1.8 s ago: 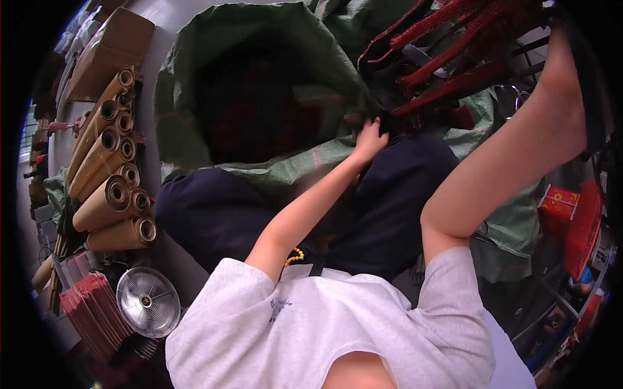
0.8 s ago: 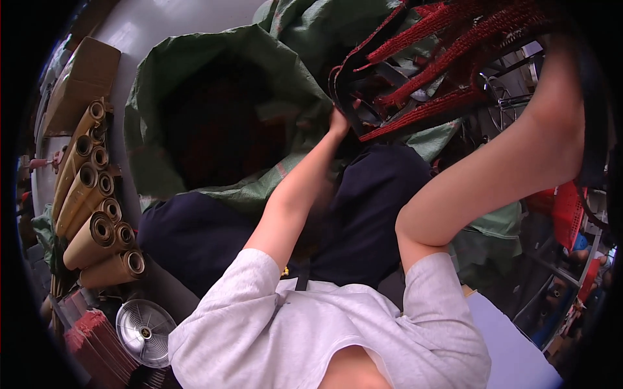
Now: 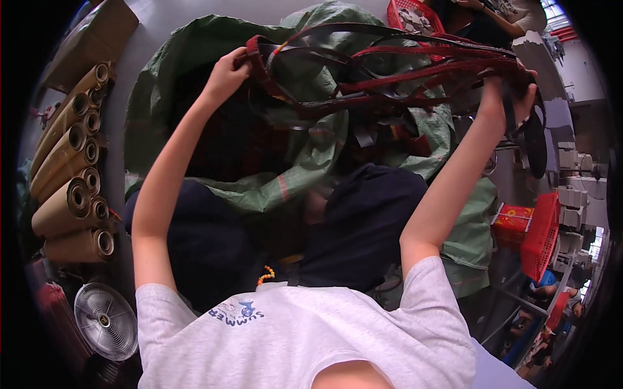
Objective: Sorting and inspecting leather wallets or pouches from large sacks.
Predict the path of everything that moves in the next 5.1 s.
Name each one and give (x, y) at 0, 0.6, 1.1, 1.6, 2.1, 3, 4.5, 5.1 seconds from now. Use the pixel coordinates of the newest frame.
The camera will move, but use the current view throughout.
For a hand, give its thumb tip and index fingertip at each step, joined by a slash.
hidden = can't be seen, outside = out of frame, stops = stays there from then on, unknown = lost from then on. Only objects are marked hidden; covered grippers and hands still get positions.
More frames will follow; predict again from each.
bundle of red and black trim strips: (399, 76) (343, 72) (324, 62) (342, 49) (349, 22) (327, 1) (246, 38) hidden
left hand: (251, 62)/(256, 52) (199, 80)/(198, 76) (166, 80)/(168, 75) (163, 85)/(158, 85) (198, 99)/(177, 64) (260, 94)/(259, 85) (166, 52)/(156, 46) unknown
right hand: (534, 89)/(537, 75) (466, 48)/(459, 33) (433, 28)/(421, 13) (401, 13)/outside (328, 15)/(309, 5) outside (320, 29)/(311, 28) (221, 79)/(208, 52)

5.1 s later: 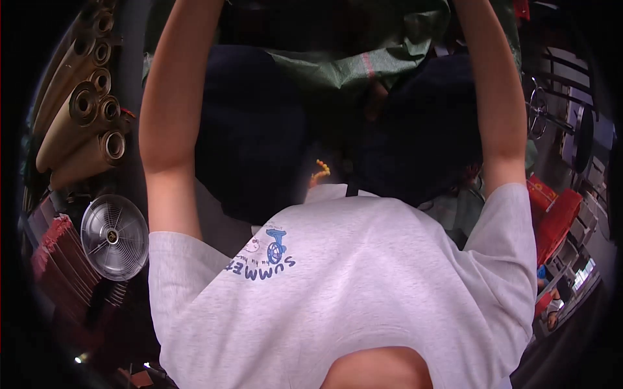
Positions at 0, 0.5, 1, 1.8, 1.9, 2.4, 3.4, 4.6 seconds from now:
bundle of red and black trim strips: hidden hidden (348, 10) outside outside outside outside (512, 165)

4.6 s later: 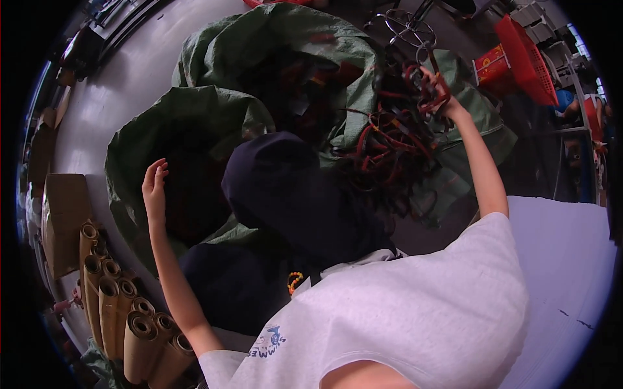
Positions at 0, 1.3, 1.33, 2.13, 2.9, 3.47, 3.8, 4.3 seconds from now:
bundle of red and black trim strips: (426, 92) (377, 128) stops
small dark red mat pieces: hidden (353, 84) (353, 84) (132, 146) (135, 171) (125, 184) (128, 181) (139, 173)
left hand: (158, 169)/(162, 160) (203, 231)/(206, 226) (199, 228)/(202, 224) (152, 181)/(135, 168) (130, 179)/(134, 167) (136, 180)/(128, 178) (138, 188)/(132, 189) (124, 205)/(119, 203)
right hand: (429, 108)/(429, 73) (349, 81)/(349, 75) (350, 84)/(349, 78) (141, 121)/(133, 112) (138, 152)/(136, 154) (136, 180)/(134, 165) (134, 179)/(137, 173) (138, 148)/(139, 135)

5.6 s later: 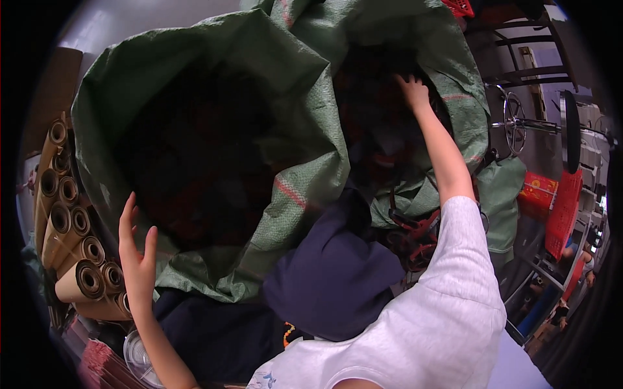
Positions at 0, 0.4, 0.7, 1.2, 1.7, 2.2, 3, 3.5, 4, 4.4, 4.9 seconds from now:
stack of red, black and yellow mat pieces: hidden (429, 53) (227, 77) (101, 197) (127, 194) (122, 181) (111, 185) (97, 179) (128, 168) (157, 166) (169, 165)
left hand: (150, 230)/(130, 195) (147, 238)/(125, 199) (133, 237)/(99, 164) (62, 210)/(62, 196) (99, 200)/(66, 159) (81, 186)/(96, 174) (111, 205)/(94, 184) (94, 180)/(94, 160) (141, 154)/(137, 138) (170, 183)/(169, 160) (161, 202)/(160, 201)
right hand: (406, 90)/(397, 74) (432, 55)/(435, 51) (252, 80)/(250, 50) (107, 192)/(118, 159) (135, 213)/(123, 169) (126, 161)/(121, 128) (123, 182)/(123, 158) (103, 175)/(97, 161) (144, 193)/(138, 191) (166, 167)/(168, 147) (153, 146)/(174, 122)

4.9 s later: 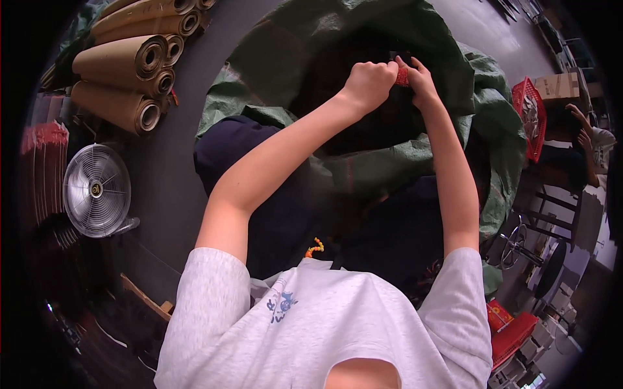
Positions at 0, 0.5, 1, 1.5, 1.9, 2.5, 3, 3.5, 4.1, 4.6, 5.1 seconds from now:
stack of red, black and yellow mat pieces: (399, 70) (391, 71) (285, 53) hidden hidden hidden hidden hidden hidden hidden hidden
small dark red mat pieces: hidden hidden hidden hidden hidden hidden hidden (465, 170) (409, 49) (352, 33) (374, 50)
left hand: (387, 75)/(386, 74) (374, 77)/(376, 73) (293, 32)/(289, 28) (351, 54)/(337, 25) (298, 57)/(294, 49) (305, 68)/(305, 59) (358, 100)/(364, 90) (366, 98)/(372, 89) (405, 59)/(406, 54) (345, 38)/(334, 31) (376, 51)/(363, 44)
right hand: (398, 55)/(402, 59) (411, 50)/(418, 50) (447, 51)/(449, 53) (422, 53)/(435, 48) (484, 77)/(479, 69) (456, 175)/(472, 164) (426, 159)/(440, 146) (467, 162)/(472, 160) (428, 59)/(430, 47) (409, 59)/(415, 49) (388, 67)/(392, 51)

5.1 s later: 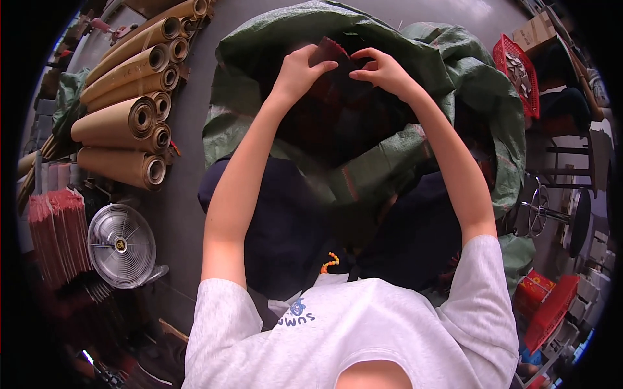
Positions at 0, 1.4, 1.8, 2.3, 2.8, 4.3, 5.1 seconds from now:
bunch of red and black mat pieces: hidden hidden hidden hidden hidden (373, 33) (326, 86)
left hand: (334, 62)/(322, 58) (304, 74)/(303, 60) (309, 94)/(309, 81) (329, 87)/(332, 81) (340, 87)/(343, 82) (300, 74)/(297, 65) (309, 80)/(311, 72)
right hand: (352, 72)/(353, 56) (496, 89)/(502, 83) (464, 124)/(463, 130) (461, 111)/(468, 123) (456, 111)/(462, 115) (387, 42)/(385, 30) (354, 102)/(343, 91)

